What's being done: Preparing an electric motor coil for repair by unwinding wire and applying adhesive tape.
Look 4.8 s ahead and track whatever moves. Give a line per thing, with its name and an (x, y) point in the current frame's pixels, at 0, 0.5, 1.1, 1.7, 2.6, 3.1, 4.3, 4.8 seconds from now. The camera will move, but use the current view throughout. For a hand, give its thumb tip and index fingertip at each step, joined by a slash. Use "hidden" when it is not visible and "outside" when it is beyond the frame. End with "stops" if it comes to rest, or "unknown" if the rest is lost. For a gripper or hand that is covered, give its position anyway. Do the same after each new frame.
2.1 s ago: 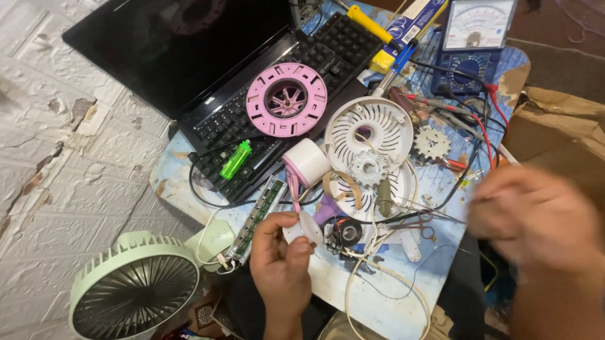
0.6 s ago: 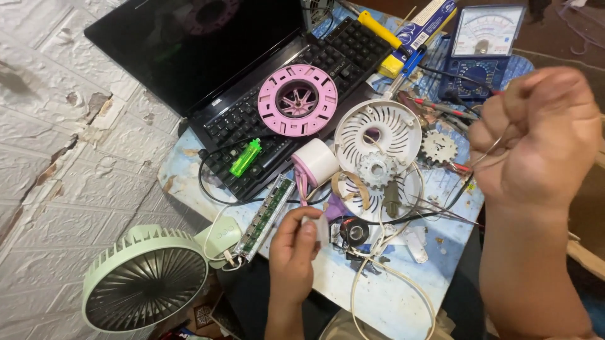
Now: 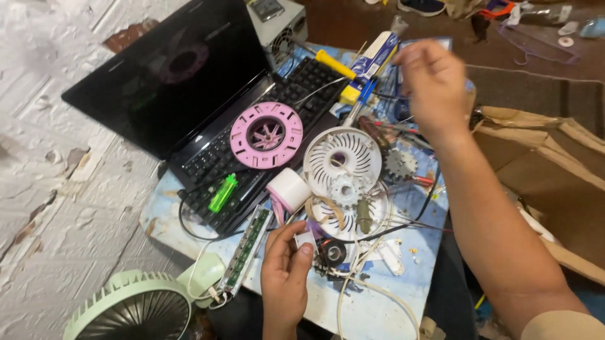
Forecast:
small white solder spool: (304, 242) (306, 241) hidden hidden (282, 195) (276, 219) hidden hidden
thin silver solder wire: (326, 88) (372, 74) (369, 88) (350, 97) (233, 142) (235, 173) (358, 172) (359, 174)
small metal scissors: (377, 184) (377, 184) (377, 184) (350, 186) (327, 187) (377, 168) hidden hidden
left hand: (307, 245)/(306, 224) (308, 247)/(306, 224) (300, 241)/(307, 254) (357, 125)/(359, 108) (264, 160)/(279, 151) (263, 188)/(279, 177) (273, 235)/(272, 208) (311, 243)/(303, 226)
right hand: (412, 46)/(402, 58) (383, 45)/(376, 53) (375, 28)/(359, 35) (349, 39)/(334, 39) (336, 206)/(325, 176) (390, 171)/(384, 146) (365, 148)/(346, 157) (369, 153)/(349, 156)

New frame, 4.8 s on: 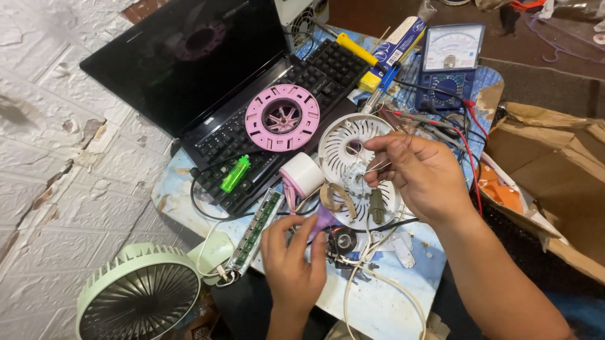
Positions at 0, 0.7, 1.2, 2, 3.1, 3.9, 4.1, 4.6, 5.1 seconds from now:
thin silver solder wire: (380, 165) (370, 172) (307, 199) (356, 192) (359, 179) (362, 194) (358, 200) (376, 184) (376, 184)
left hand: (325, 232)/(317, 214) (333, 185)/(342, 194) (299, 211)/(313, 223) (354, 198)/(361, 194) (349, 179)/(357, 162) (361, 206)/(367, 197) (363, 214)/(369, 204) (365, 188)/(377, 186) (362, 191)/(381, 182)
right hand: (392, 145)/(371, 147) (403, 151)/(396, 150) (379, 144)/(375, 142) (353, 176)/(345, 172) (364, 183)/(358, 187) (367, 195)/(363, 188) (363, 183)/(356, 175) (393, 168)/(381, 175) (391, 167)/(381, 169)

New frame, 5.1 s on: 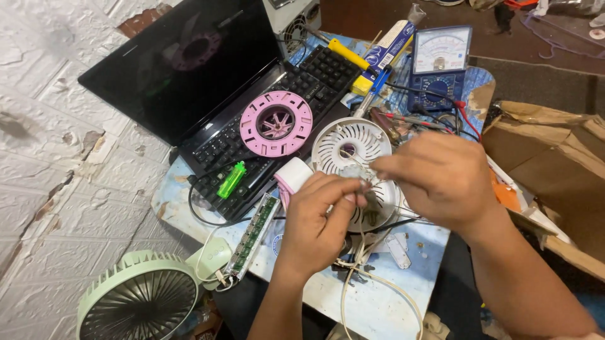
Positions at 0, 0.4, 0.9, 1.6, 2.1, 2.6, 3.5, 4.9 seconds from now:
thin silver solder wire: (365, 183) (342, 176) (338, 149) (353, 186) (346, 176) (348, 176) (358, 185) (402, 211)
left hand: (351, 190)/(369, 181) (335, 181)/(342, 165) (340, 174)/(344, 145) (344, 186)/(354, 180) (337, 181)/(346, 178) (336, 181)/(353, 173) (347, 187)/(372, 193) (381, 233)/(417, 213)
right hand: (379, 166)/(369, 169) (351, 173)/(347, 178) (351, 169)/(344, 168) (369, 169)/(364, 168) (368, 169)/(365, 167) (364, 180)/(356, 177) (370, 180)/(360, 173) (397, 233)/(399, 204)

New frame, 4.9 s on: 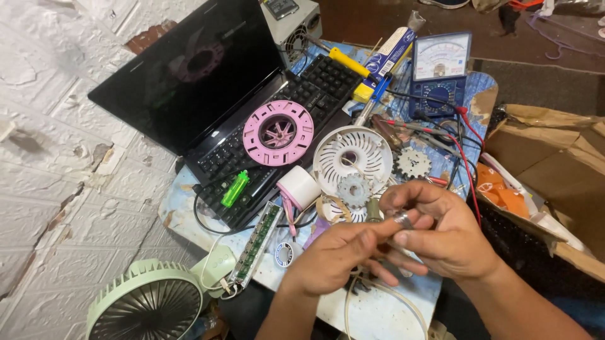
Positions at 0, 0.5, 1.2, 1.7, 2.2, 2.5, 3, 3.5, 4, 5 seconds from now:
thin silver solder wire: (402, 219) (365, 221) (376, 202) (372, 217) (308, 219) (318, 226) (349, 224) (357, 214) (354, 230) (359, 206)
left hand: (380, 242)/(418, 221) (356, 214)/(363, 233) (360, 242)/(378, 198) (362, 226)/(375, 210) (288, 208)/(317, 209) (302, 214)/(314, 210) (317, 231)/(338, 224) (346, 220)/(346, 190) (348, 228)/(353, 202) (356, 208)/(360, 196)
right hand: (398, 241)/(399, 212) (369, 240)/(363, 208) (378, 221)/(384, 181) (387, 213)/(392, 187) (529, 138)/(539, 112) (469, 162)/(483, 140) (379, 208)/(371, 209) (407, 180)/(399, 180) (373, 192)/(368, 197) (366, 201)/(357, 200)

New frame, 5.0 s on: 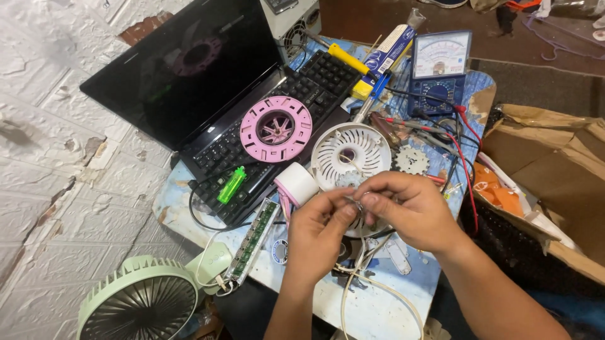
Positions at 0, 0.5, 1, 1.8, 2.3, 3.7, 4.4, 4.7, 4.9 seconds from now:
thin silver solder wire: (356, 205) (351, 201) (337, 192) (342, 191) (345, 192) (355, 215) (357, 205) (364, 204) (348, 200)
left hand: (354, 207)/(358, 195) (358, 209)/(354, 191) (329, 193)/(333, 181) (343, 199)/(337, 181) (340, 197)/(341, 186) (358, 226)/(358, 214) (351, 212)/(352, 198) (346, 210)/(352, 205) (331, 204)/(335, 201)
right hand: (363, 200)/(355, 199) (353, 187)/(346, 181) (348, 197)/(341, 189) (352, 190)/(342, 188) (352, 201)/(342, 189) (361, 216)/(357, 206) (363, 207)/(359, 207) (374, 211)/(364, 197) (404, 178)/(399, 160)

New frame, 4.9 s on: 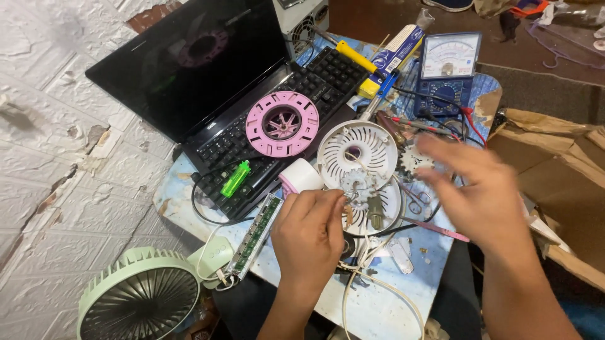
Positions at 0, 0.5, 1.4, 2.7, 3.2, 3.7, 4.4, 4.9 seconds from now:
thin silver solder wire: (357, 195) (360, 192) (359, 189) (367, 200) (368, 204) (368, 196) (366, 193) (361, 195)
left hand: (341, 199)/(344, 196) (346, 196)/(347, 189) (354, 198)/(357, 194) (364, 196)/(365, 207) (366, 200)/(374, 199) (368, 198)/(379, 210) (362, 198)/(365, 184) (354, 199)/(352, 177)
right hand: (414, 175)/(410, 158) (368, 195)/(354, 178) (366, 191)/(366, 190) (371, 198)/(363, 202) (371, 193)/(372, 202) (376, 196)/(373, 189) (374, 200)/(369, 189) (371, 202)/(368, 205)

